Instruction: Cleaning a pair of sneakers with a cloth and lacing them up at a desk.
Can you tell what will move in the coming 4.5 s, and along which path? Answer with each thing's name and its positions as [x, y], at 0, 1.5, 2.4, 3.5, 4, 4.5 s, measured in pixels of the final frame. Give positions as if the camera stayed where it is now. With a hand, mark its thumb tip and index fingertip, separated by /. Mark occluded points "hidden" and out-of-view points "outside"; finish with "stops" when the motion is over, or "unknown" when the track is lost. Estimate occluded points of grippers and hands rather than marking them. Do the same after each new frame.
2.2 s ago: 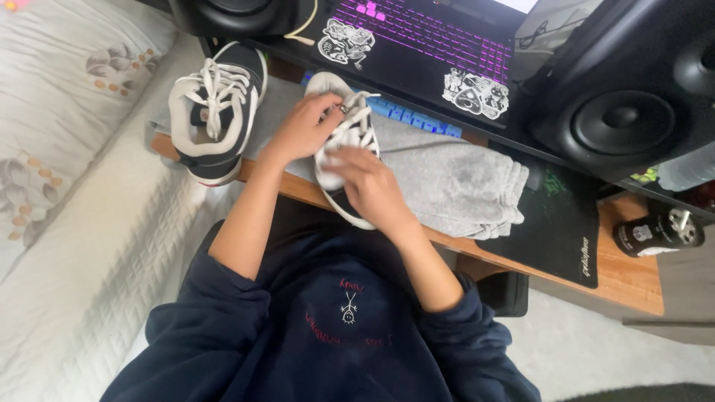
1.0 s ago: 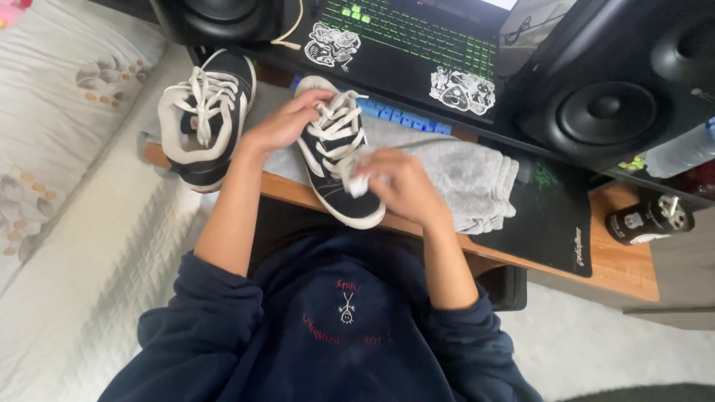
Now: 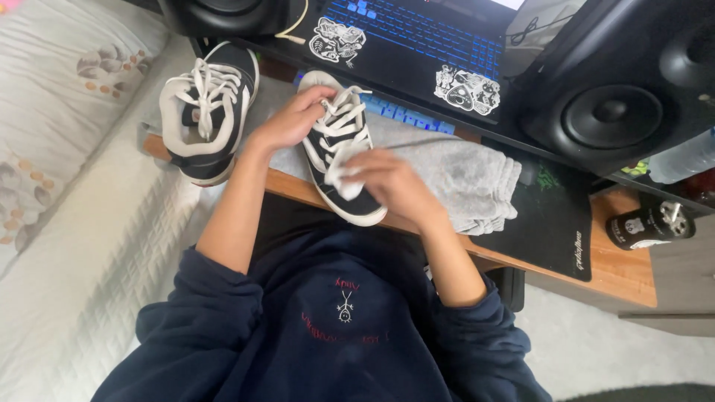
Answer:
black and white sneaker: [338, 148] [376, 153] [506, 359] [458, 343] [466, 344] [475, 346]
crumpled white cloth: [347, 171] [461, 162] stops
left hand: [322, 107]/[338, 94] [364, 136]/[352, 124] [459, 328]/[484, 328] [448, 346]/[452, 330] unknown
right hand: [360, 173]/[342, 181] [389, 205]/[442, 163] outside outside outside outside

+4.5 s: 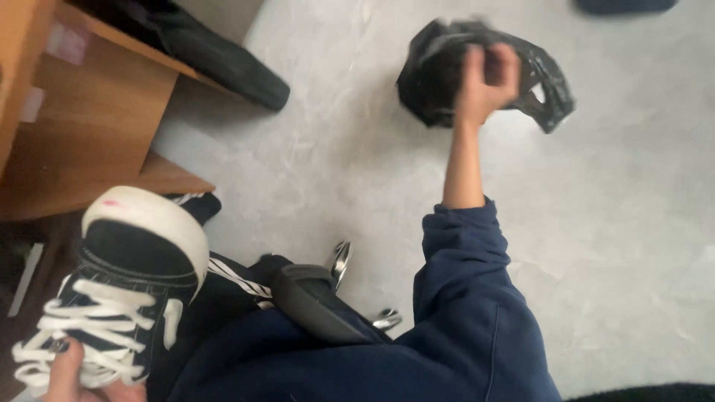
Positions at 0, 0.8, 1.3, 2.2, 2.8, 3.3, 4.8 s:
black and white sneaker: [121, 301] [147, 298] [250, 202] [148, 216] hidden hidden hidden
black plastic bag: [475, 76] [349, 218] [244, 333] [170, 316] outside [148, 232] [296, 159]
left hand: [66, 346]/[57, 307] [120, 310]/[116, 269] [234, 189]/[248, 174] [178, 191]/[203, 193] [211, 196]/[220, 194] [123, 242]/[52, 215] [211, 146]/[207, 130]
right hand: [476, 52]/[490, 51] [415, 183]/[396, 164] [127, 310]/[127, 264] outside outside [88, 208]/[85, 189] [360, 96]/[364, 79]

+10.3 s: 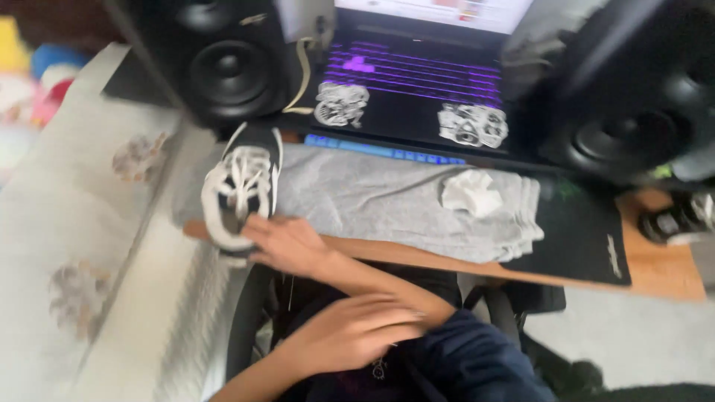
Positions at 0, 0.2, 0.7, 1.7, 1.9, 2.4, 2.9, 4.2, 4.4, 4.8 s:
black and white sneaker: [244, 192] [276, 225] [360, 196] [405, 216] [398, 216] [408, 217] [409, 219] [412, 213] stops
crumpled white cloth: [471, 192] [471, 192] [471, 192] [428, 214] [409, 220] [445, 217] [409, 234] [375, 235] [355, 239] [363, 221]
left hand: [401, 335]/[419, 327] [302, 351]/[314, 331] [307, 237]/[298, 218] [376, 231]/[351, 196] [367, 223]/[348, 195] [356, 220]/[353, 195] [355, 220]/[351, 195] [350, 214]/[349, 193] [346, 212]/[350, 193] [345, 217]/[351, 199]
right hand: [250, 258]/[253, 236] [268, 291]/[271, 281] [318, 238]/[311, 218] [423, 236]/[425, 223] [402, 233]/[405, 231] [434, 236]/[435, 222] [398, 254]/[389, 244] [372, 261]/[361, 249] [366, 259]/[359, 249] [369, 239]/[358, 229]

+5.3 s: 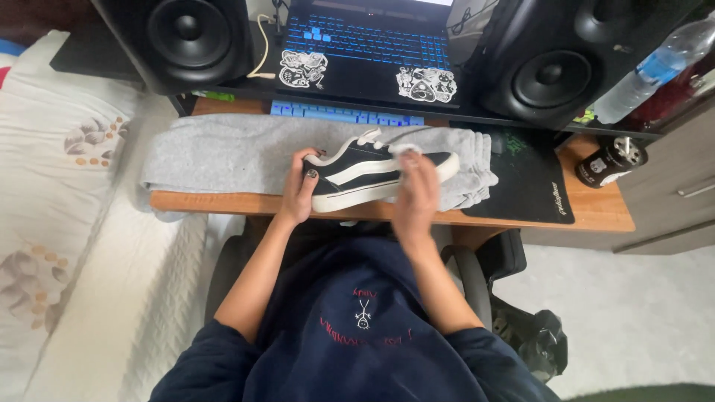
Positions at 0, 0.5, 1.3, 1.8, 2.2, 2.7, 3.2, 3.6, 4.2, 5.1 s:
crumpled white cloth: [407, 154] [397, 160] [389, 152] [364, 167] [316, 181] [419, 143] [329, 178] [344, 165] [369, 140] [350, 191]
right hand: [403, 173]/[395, 160] [391, 179]/[385, 167] [388, 177]/[379, 165] [361, 192]/[355, 187] [320, 209]/[306, 200] [426, 158]/[417, 144] [335, 202]/[322, 197] [357, 192]/[343, 178] [380, 154]/[370, 141] [353, 211]/[344, 205]

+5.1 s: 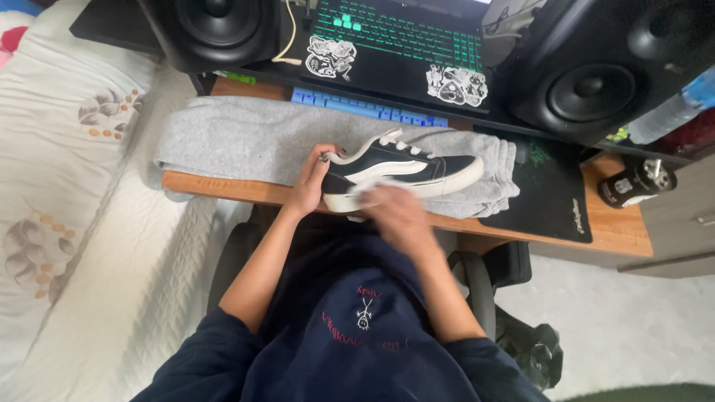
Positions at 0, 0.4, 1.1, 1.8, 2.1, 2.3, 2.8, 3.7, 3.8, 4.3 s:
black and white sneaker: [399, 173] [396, 170] [397, 165] [394, 162] [393, 161] [392, 163] [396, 164] [387, 181] [378, 174] [359, 155]
crumpled white cloth: [371, 190] [434, 168] [384, 178] [380, 175] [406, 156] [466, 123] [345, 190] [410, 187] [405, 181] [397, 171]
left hand: [326, 154]/[339, 154] [325, 154]/[338, 156] [324, 155]/[339, 154] [323, 155]/[336, 159] [324, 154]/[337, 157] [325, 156]/[337, 158] [327, 159]/[337, 159] [360, 164]/[357, 176] [356, 168]/[356, 180] [348, 155]/[355, 162]
right hand: [373, 211]/[364, 204] [424, 190]/[417, 184] [384, 204]/[377, 193] [377, 198]/[369, 187] [400, 184]/[392, 174] [471, 135]/[465, 125] [342, 215]/[335, 208] [402, 205]/[399, 214] [406, 202]/[407, 209] [412, 184]/[405, 187]

